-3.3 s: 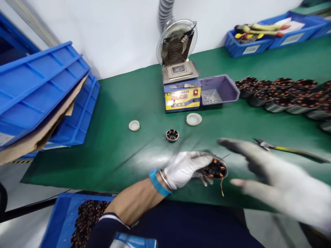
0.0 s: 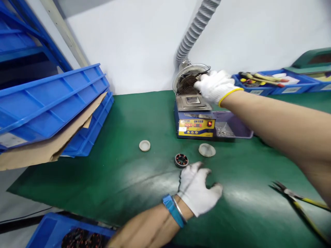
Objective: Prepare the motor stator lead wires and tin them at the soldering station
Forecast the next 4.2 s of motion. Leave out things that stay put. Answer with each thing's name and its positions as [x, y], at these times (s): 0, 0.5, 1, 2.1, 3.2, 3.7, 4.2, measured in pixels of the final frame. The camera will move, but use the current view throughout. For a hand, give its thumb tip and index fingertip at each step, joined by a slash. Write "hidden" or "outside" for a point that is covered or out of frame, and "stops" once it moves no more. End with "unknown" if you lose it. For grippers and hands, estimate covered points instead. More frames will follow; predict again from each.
copper-wound motor stator: [202, 81] [203, 83] [211, 160] [185, 171] stops
copper-wound motor stator: hidden hidden hidden hidden [232, 213] [238, 210] [240, 214]
left hand: [220, 186]/[210, 172] [220, 188]/[210, 173] [244, 239]/[233, 207] [227, 186]/[222, 181] [230, 187]/[242, 214] [260, 222]/[245, 205] [269, 237]/[234, 207]
right hand: [193, 89]/[199, 88] [189, 87]/[206, 91] [203, 167]/[201, 149] unknown

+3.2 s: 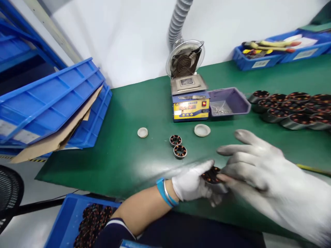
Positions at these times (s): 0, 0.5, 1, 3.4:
copper-wound motor stator: [215, 178] [218, 174] [225, 180] hidden
left hand: [215, 158]/[226, 180] [230, 179]/[228, 171] [245, 193]/[219, 175] [209, 159]/[199, 148]

